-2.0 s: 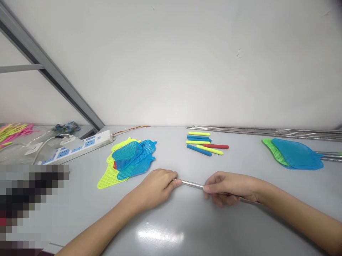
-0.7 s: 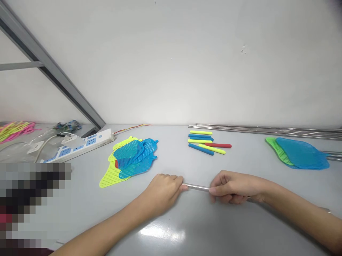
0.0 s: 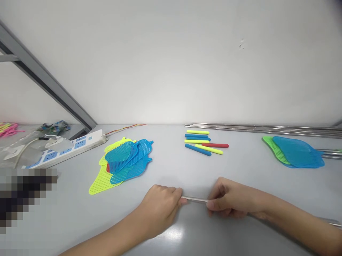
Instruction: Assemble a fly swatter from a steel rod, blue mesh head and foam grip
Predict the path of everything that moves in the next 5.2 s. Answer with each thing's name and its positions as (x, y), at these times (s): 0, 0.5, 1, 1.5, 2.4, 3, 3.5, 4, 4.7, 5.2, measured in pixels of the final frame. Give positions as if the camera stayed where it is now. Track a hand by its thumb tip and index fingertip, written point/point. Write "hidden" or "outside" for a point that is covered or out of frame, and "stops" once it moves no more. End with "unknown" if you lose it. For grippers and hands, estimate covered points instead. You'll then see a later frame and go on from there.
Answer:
steel rod: (204, 201) (203, 204) (204, 204) (200, 201) (200, 199) (200, 198) (199, 196) (202, 192) (207, 204) (205, 206)
left hand: (185, 199)/(176, 207) (187, 202)/(178, 210) (188, 202)/(179, 210) (187, 197)/(176, 208) (187, 196)/(175, 205) (186, 196)/(175, 204) (183, 195)/(170, 193) (180, 187)/(172, 195) (184, 204)/(178, 211) (185, 205)/(179, 214)
right hand: (208, 206)/(213, 217) (206, 209)/(213, 221) (207, 209)/(211, 220) (203, 204)/(209, 217) (203, 202)/(207, 216) (204, 202)/(208, 218) (204, 199)/(208, 215) (206, 194)/(217, 210) (211, 212)/(222, 221) (209, 213)/(219, 224)

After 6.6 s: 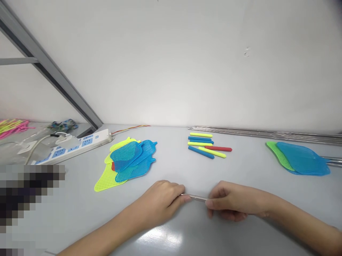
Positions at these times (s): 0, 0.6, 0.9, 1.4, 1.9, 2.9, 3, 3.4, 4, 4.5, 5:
steel rod: (204, 199) (213, 189) (212, 186) (215, 187) (220, 191) (218, 197) (218, 198) (218, 201) (216, 200) (212, 192) (211, 187)
left hand: (190, 196)/(178, 205) (184, 185)/(173, 194) (177, 179)/(170, 187) (180, 183)/(172, 190) (182, 191)/(174, 199) (183, 195)/(176, 204) (184, 196)/(177, 205) (185, 199)/(179, 208) (186, 200)/(178, 209) (185, 187)/(177, 196) (184, 183)/(181, 187)
right hand: (208, 203)/(214, 220) (218, 194)/(227, 209) (218, 190)/(226, 207) (221, 189)/(232, 204) (224, 194)/(237, 207) (223, 203)/(235, 216) (223, 204)/(235, 218) (222, 207)/(233, 221) (220, 206)/(231, 220) (217, 197)/(222, 214) (217, 192)/(222, 208)

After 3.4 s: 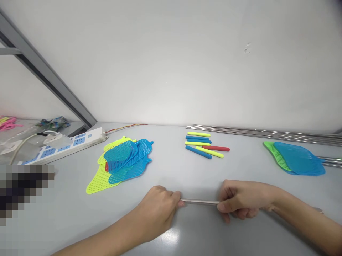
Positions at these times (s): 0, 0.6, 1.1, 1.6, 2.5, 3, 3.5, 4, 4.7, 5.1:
steel rod: (215, 203) (214, 202) (210, 194) (209, 189) (209, 187) (209, 188) (209, 190) (209, 194) (209, 204) (208, 206)
left hand: (182, 201)/(175, 211) (183, 202)/(175, 211) (181, 189)/(173, 198) (180, 185)/(177, 189) (177, 179)/(174, 181) (176, 181)/(175, 185) (177, 181)/(177, 187) (181, 193)/(173, 201) (180, 201)/(175, 210) (181, 202)/(176, 212)
right hand: (219, 210)/(230, 224) (218, 208)/(228, 223) (214, 199)/(219, 217) (215, 194)/(220, 211) (214, 185)/(218, 205) (214, 188)/(220, 207) (214, 193)/(218, 206) (215, 197)/(218, 210) (214, 207)/(219, 221) (212, 210)/(221, 225)

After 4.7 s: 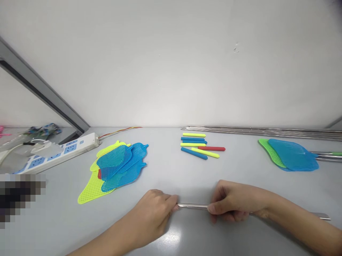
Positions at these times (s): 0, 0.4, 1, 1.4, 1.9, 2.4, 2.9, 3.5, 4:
steel rod: (205, 207) (204, 209) (202, 214) (200, 216) (199, 212) (197, 207) (197, 208) (198, 220) (197, 221)
left hand: (176, 206)/(171, 215) (176, 207)/(172, 218) (178, 213)/(175, 223) (179, 216)/(176, 227) (180, 208)/(173, 221) (181, 205)/(173, 214) (179, 208)/(173, 215) (182, 220)/(177, 227) (181, 221)/(177, 229)
right hand: (210, 210)/(215, 224) (208, 213)/(217, 228) (206, 219)/(216, 233) (204, 220)/(216, 235) (202, 213)/(213, 231) (203, 208)/(217, 226) (202, 210)/(219, 226) (202, 225)/(219, 238) (199, 224)/(216, 239)

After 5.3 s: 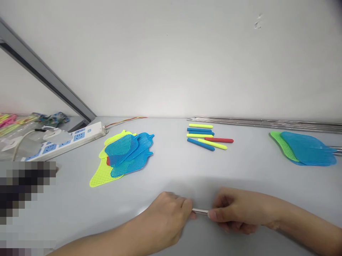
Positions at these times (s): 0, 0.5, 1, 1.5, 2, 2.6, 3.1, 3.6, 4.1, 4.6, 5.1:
steel rod: (206, 212) (204, 204) (205, 203) (205, 203) (204, 206) (203, 202) (202, 198) (219, 203) (222, 205) (223, 205) (217, 188)
left hand: (184, 216)/(187, 220) (190, 206)/(182, 211) (187, 201)/(179, 210) (188, 202)/(182, 211) (189, 203)/(182, 215) (189, 199)/(183, 209) (193, 200)/(195, 198) (193, 196)/(192, 195) (193, 196)/(191, 196) (191, 192)/(190, 195) (170, 160)/(169, 164)
right hand: (210, 217)/(230, 231) (206, 207)/(225, 224) (208, 204)/(225, 225) (209, 207)/(226, 225) (206, 212)/(227, 229) (205, 206)/(222, 226) (205, 199)/(217, 224) (207, 197)/(215, 219) (206, 197)/(214, 218) (207, 194)/(213, 218) (211, 179)/(218, 199)

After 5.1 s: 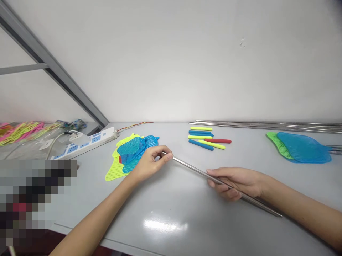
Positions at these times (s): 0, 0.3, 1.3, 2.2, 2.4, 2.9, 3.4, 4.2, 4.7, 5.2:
steel rod: (213, 178) (208, 175) (187, 171) (179, 171) (179, 168) (182, 170) (180, 170) (182, 169) (182, 172) (183, 184)
left hand: (173, 155)/(172, 159) (170, 152)/(169, 153) (177, 154)/(186, 166) (180, 159)/(196, 172) (165, 146)/(185, 153) (154, 144)/(151, 153) (152, 145)/(161, 142) (154, 145)/(165, 139) (155, 149)/(152, 158) (156, 154)/(152, 166)
right hand: (208, 171)/(214, 188) (210, 173)/(210, 183) (209, 177)/(207, 188) (211, 177)/(207, 193) (210, 176)/(206, 190) (209, 176)/(204, 190) (206, 179)/(204, 193) (206, 176)/(205, 192) (205, 180)/(205, 196) (203, 195)/(206, 209)

